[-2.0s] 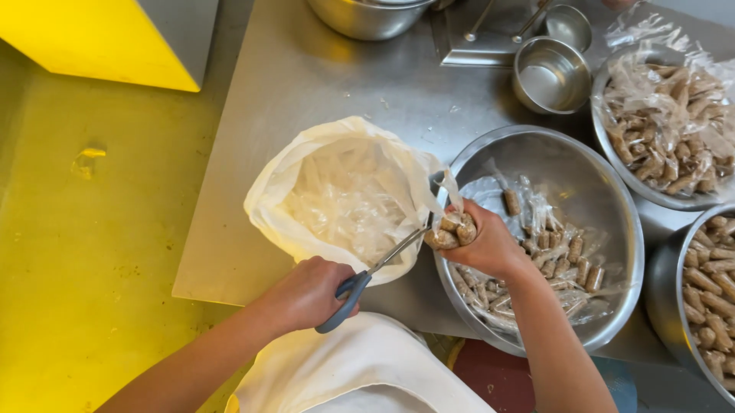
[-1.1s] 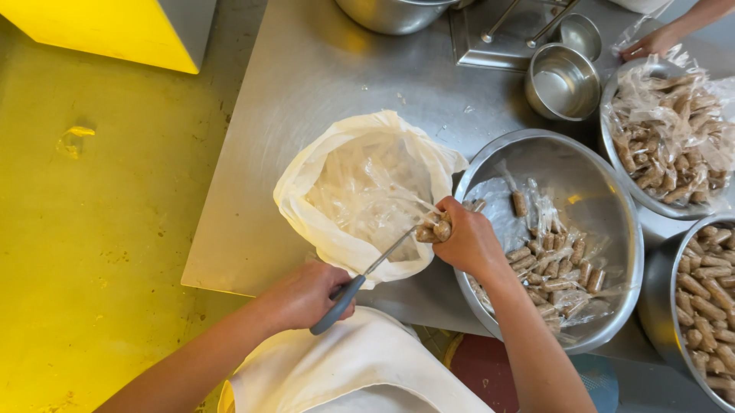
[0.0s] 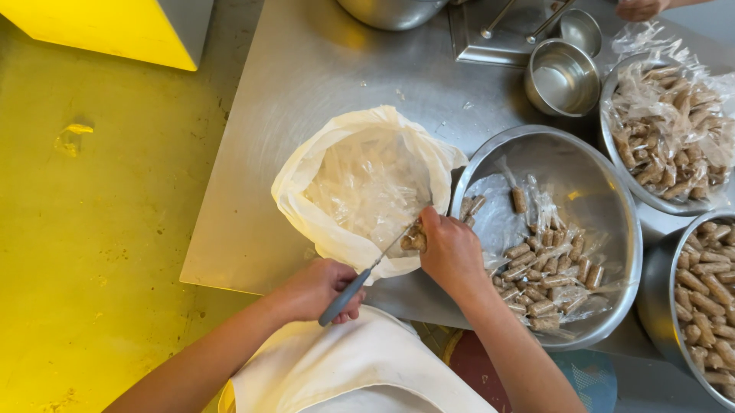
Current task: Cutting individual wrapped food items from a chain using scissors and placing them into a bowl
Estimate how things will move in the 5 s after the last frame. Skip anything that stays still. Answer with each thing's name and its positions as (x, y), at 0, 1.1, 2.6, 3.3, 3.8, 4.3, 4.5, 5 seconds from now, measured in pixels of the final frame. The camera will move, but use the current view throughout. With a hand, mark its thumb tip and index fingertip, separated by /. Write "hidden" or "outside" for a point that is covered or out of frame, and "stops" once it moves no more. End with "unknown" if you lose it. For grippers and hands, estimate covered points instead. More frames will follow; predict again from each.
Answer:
gray-handled scissors: (367, 272) (407, 282) (386, 277) (385, 257) (436, 255) (440, 256) (428, 257) (442, 257)
bunch of wrapped brown food rolls: (418, 236) (470, 203) (450, 217) (616, 288) hidden hidden hidden hidden
bunch of wrapped brown food rolls: hidden hidden hidden hidden hidden (515, 196) (517, 197) (578, 205)
left hand: (361, 300)/(360, 301) (412, 307)/(412, 319) (392, 301)/(395, 314) (391, 269)/(394, 283) (442, 270)/(444, 280) (449, 271)/(449, 281) (442, 272)/(441, 281) (455, 276)/(453, 281)
right hand: (430, 243)/(428, 229) (461, 201)/(469, 189) (443, 211)/(447, 202) (644, 291)/(629, 281) (670, 268)/(679, 266) (509, 205)/(521, 195) (512, 204)/(519, 195) (565, 205)/(585, 196)

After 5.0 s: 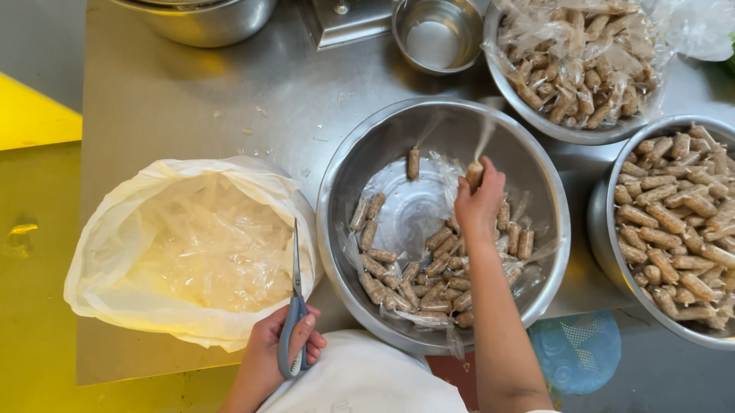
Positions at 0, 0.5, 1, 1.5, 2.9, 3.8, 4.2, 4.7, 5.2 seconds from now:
gray-handled scissors: (296, 298) (285, 302) (293, 303) (301, 309) (231, 354) (206, 345) (208, 344) (194, 354) (195, 349)
bunch of wrapped brown food rolls: (474, 174) (413, 168) (394, 187) (374, 239) (317, 256) (284, 255) (267, 264) (243, 283) (237, 290)
left hand: (312, 317)/(319, 319) (303, 318)/(310, 322) (309, 321)/(314, 322) (315, 327)/(318, 331) (214, 392)/(216, 399) (204, 384)/(198, 380) (203, 384)/(208, 376) (190, 396)/(204, 389) (194, 389)/(205, 386)
right hand: (459, 179)/(479, 163) (406, 181)/(415, 173) (385, 192)/(390, 189) (381, 247)/(369, 232) (303, 278)/(312, 247) (290, 263)/(278, 238) (278, 256)/(258, 241) (244, 267)/(235, 256) (237, 276)/(232, 267)

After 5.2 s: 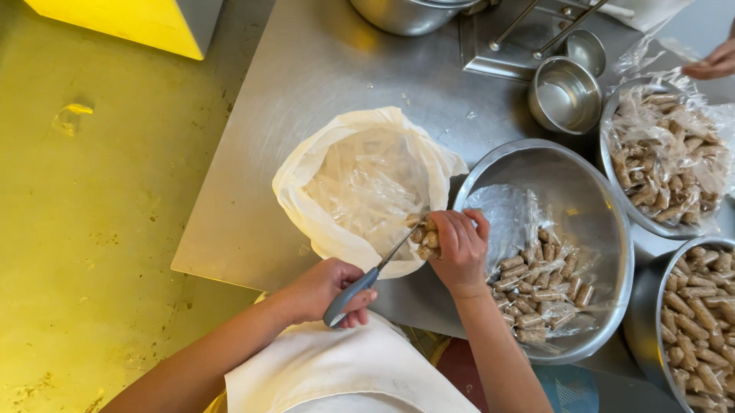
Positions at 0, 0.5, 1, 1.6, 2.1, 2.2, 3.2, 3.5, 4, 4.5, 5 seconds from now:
gray-handled scissors: (376, 271) (369, 271) (410, 297) (397, 289) (395, 300) (396, 290) (384, 285) (381, 278) (372, 277) (358, 269) (403, 254)
bunch of wrapped brown food rolls: (427, 236) (437, 239) (482, 206) (473, 214) (471, 215) (465, 220) (456, 220) (449, 221) (436, 220) (445, 222) outside
left hand: (373, 302)/(371, 305) (367, 299)/(364, 302) (411, 330)/(406, 343) (402, 316)/(399, 331) (392, 328)/(393, 342) (396, 319)/(396, 333) (388, 307)/(387, 322) (386, 303)/(387, 316) (376, 300)/(378, 313) (366, 280)/(365, 296) (404, 268)/(404, 282)
right hand: (430, 225)/(434, 216) (439, 228)/(448, 219) (479, 196)/(474, 189) (466, 204)/(468, 199) (459, 206)/(460, 200) (454, 211)/(455, 200) (448, 210)/(445, 205) (439, 213)/(438, 210) (421, 216)/(432, 208) (434, 219)/(445, 229) outside

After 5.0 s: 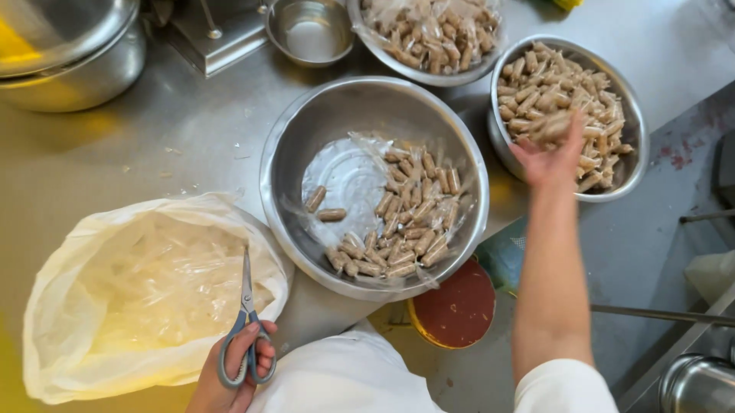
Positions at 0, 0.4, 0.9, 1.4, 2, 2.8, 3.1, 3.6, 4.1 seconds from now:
gray-handled scissors: (247, 311) (275, 289) (263, 303) (266, 297) (281, 284) (211, 280) (235, 350) (195, 378) (196, 384)
bunch of wrapped brown food rolls: hidden hidden (332, 226) (373, 161) (429, 173) (326, 235) (288, 235) (251, 265) (238, 285)
left hand: (254, 324)/(272, 330) (288, 300)/(303, 304) (281, 310)/(295, 312) (285, 305)/(298, 309) (299, 293)/(310, 297) (244, 305)/(239, 297) (246, 388)/(245, 379) outside outside
right hand: (563, 117)/(544, 119) (431, 215)/(418, 208) (345, 226)/(327, 216) (376, 176)/(372, 160) (423, 186)/(436, 165) (325, 268)/(312, 238) (293, 267)/(278, 236) (261, 300)/(239, 267) (250, 309)/(211, 274)

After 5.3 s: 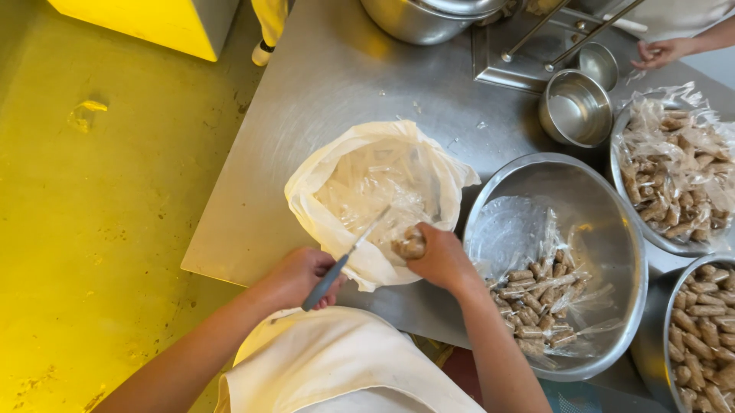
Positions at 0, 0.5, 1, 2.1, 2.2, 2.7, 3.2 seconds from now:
gray-handled scissors: (345, 258) (409, 297) (410, 293) (389, 280) (386, 284) (376, 280) (403, 275)
bunch of wrapped brown food rolls: (410, 244) (480, 201) (479, 210) (459, 223) (461, 223) (447, 235) (679, 349)
left hand: (343, 287)/(343, 287) (413, 325)/(408, 338) (413, 323)/(411, 335) (398, 300)/(397, 315) (395, 307)/(394, 321) (386, 299)/(387, 315) (406, 290)/(406, 303)
right hand: (407, 262)/(410, 239) (487, 190)/(482, 181) (489, 200)/(486, 190) (463, 214)/(464, 205) (461, 214)/(463, 206) (443, 228)/(455, 219) (704, 354)/(697, 343)

